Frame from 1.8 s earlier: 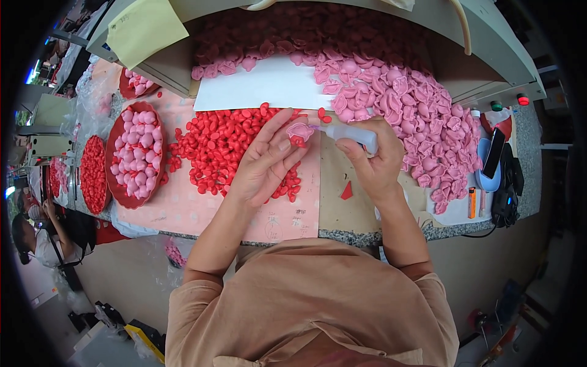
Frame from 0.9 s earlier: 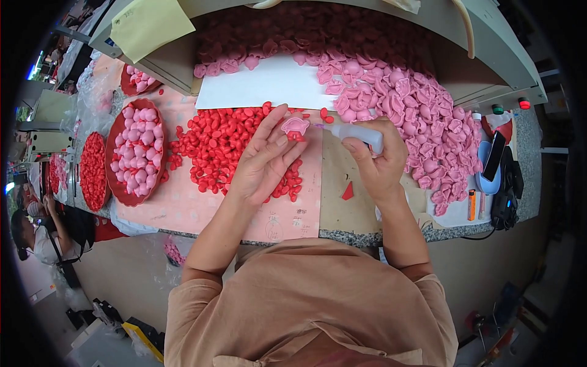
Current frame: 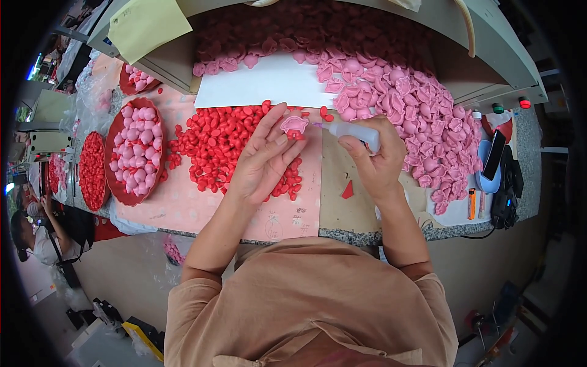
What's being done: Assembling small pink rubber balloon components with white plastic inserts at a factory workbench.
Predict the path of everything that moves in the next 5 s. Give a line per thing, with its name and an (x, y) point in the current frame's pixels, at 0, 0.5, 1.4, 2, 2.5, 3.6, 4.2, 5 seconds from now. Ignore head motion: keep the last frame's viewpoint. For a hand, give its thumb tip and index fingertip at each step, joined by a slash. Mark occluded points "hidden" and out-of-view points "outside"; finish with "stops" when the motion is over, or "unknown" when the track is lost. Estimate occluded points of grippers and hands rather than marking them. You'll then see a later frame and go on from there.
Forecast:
small glue bottle with purple nozzle: (354, 134) (350, 137) (351, 137) (347, 139) (346, 139) (346, 138) (451, 150) (391, 172)
right hand: (339, 140)/(356, 126) (333, 145)/(351, 129) (339, 141)/(351, 130) (333, 145)/(348, 130) (332, 145)/(347, 130) (335, 144)/(349, 131) (440, 152)/(453, 145) (371, 169)/(376, 158)

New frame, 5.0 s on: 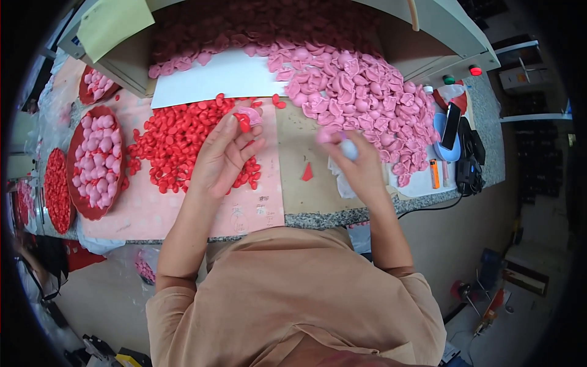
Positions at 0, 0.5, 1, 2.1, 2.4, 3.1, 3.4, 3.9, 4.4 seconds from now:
small glue bottle with purple nozzle: (349, 149) (309, 140) (304, 141) (301, 131) (301, 130) (300, 135) (295, 132) stops
pink half shell with red feet: (248, 117) (243, 114) (240, 114) (262, 128) (266, 130) (261, 133) (256, 133) stops
plain pink half shell: (327, 136) (283, 138) (285, 136) (267, 122) (271, 128) (262, 130) (256, 130) stops
left hand: (228, 120)/(243, 106) (224, 114)/(240, 110) (221, 114)/(242, 104) (247, 127)/(258, 113) (262, 139)/(263, 118) (250, 143)/(248, 128) (243, 145)/(241, 131) (237, 142)/(238, 130) (237, 141)/(239, 129)
right hand: (329, 149)/(332, 138) (291, 145)/(296, 133) (294, 142)/(288, 124) (271, 139)/(267, 112) (272, 144)/(269, 118) (265, 147)/(266, 119) (270, 143)/(267, 120) (268, 141)/(271, 124) (268, 143)/(270, 127)

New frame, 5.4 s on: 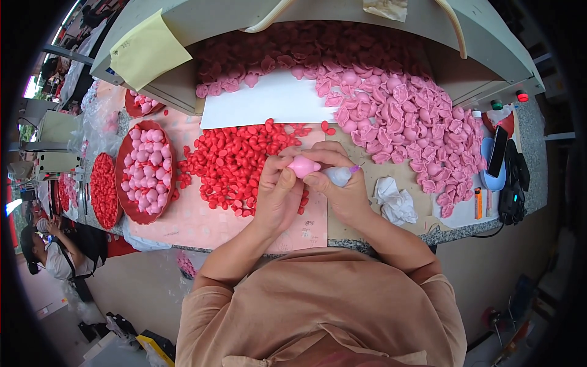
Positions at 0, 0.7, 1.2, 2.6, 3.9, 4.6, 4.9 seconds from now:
small glue bottle with purple nozzle: (339, 174) (343, 169) (343, 173) (348, 168) (360, 156) (356, 154) (356, 161)
pink half shell with red feet: (302, 168) (311, 162) (311, 163) (313, 160) (318, 163) (319, 167) (321, 173)
plain pink half shell: (302, 165) (307, 159) (307, 160) (306, 161) (314, 162) (315, 165) (318, 171)
left hand: (282, 173)/(287, 160) (301, 167)/(300, 145) (303, 170)/(302, 150) (308, 173)/(304, 148) (313, 173)/(315, 146) (312, 171)/(321, 154) (315, 179)/(323, 165)
right hand: (306, 182)/(303, 155) (314, 175)/(316, 150) (314, 176)/(315, 153) (319, 173)/(318, 149) (330, 161)/(326, 149) (331, 162)/(333, 156) (332, 175)/(334, 167)

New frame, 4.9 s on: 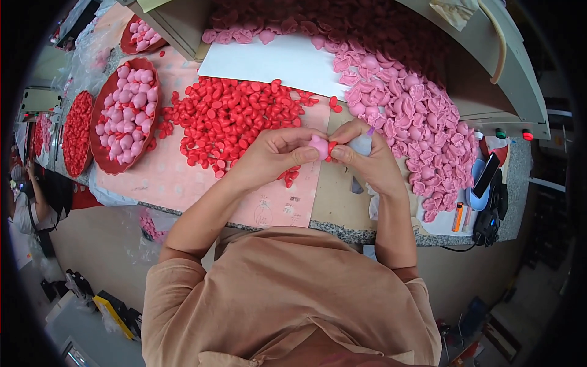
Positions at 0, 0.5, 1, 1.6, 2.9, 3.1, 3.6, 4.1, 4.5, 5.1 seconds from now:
small glue bottle with purple nozzle: (361, 144) (356, 140) (359, 135) (350, 137) (353, 138) (352, 137) (352, 137) (355, 147) stops
pink half shell with red feet: (322, 149) (320, 142) (317, 134) (316, 138) stops
plain pink half shell: (318, 146) (316, 140) (311, 131) (311, 134) stops
left hand: (314, 153)/(324, 141) (309, 139)/(324, 133) (300, 127)/(324, 120) (302, 137)/(312, 127) (305, 142)/(312, 131) (304, 143)/(310, 132) (305, 142)/(310, 130) (306, 147)/(312, 128) stops
right hand: (333, 153)/(337, 145) (328, 153)/(332, 138) (335, 136)/(331, 118) (327, 139)/(321, 126) (327, 144)/(322, 132) (326, 145)/(323, 133) (326, 142)/(323, 132) (327, 151)/(323, 135) stops

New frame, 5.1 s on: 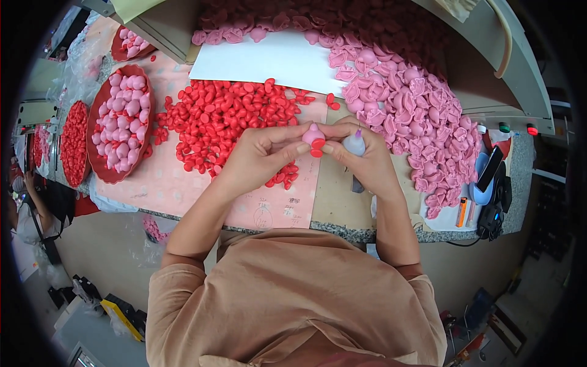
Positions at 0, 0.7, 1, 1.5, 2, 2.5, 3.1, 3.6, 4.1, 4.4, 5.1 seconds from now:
pink half shell with red feet: (316, 139) (315, 138) (315, 138) (315, 138) (313, 128) (313, 124) (312, 130) stops
left hand: (303, 148)/(308, 129) (304, 146)/(310, 125) (303, 146)/(309, 126) (303, 143)/(309, 125) (301, 131)/(308, 115) (306, 136)/(312, 112) (304, 141)/(312, 119) unknown
right hand: (325, 147)/(321, 132) (324, 148)/(320, 132) (324, 148)/(320, 133) (324, 146)/(321, 132) (326, 135)/(320, 122) (325, 134)/(321, 124) (323, 140)/(319, 128) unknown

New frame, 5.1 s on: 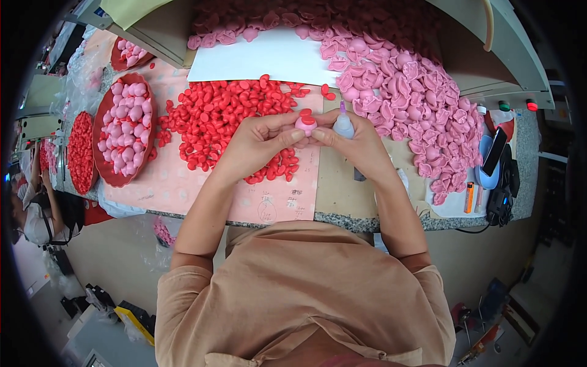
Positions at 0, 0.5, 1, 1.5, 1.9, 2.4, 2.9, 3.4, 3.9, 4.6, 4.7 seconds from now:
left hand: (300, 133)/(306, 114) (299, 131)/(306, 115) (297, 128)/(304, 118) (297, 127)/(305, 112) (297, 129)/(305, 114) (297, 130)/(305, 116) (297, 128)/(305, 115) (295, 115)/(307, 121) (297, 112)/(300, 124) (302, 123)/(307, 96) (302, 122)/(306, 96)
right hand: (317, 132)/(313, 122) (317, 130)/(312, 122) (317, 124)/(310, 126) (316, 127)/(311, 121) (318, 129)/(312, 121) (316, 130)/(313, 123) (317, 128)/(312, 121) (321, 118)/(311, 122) stops

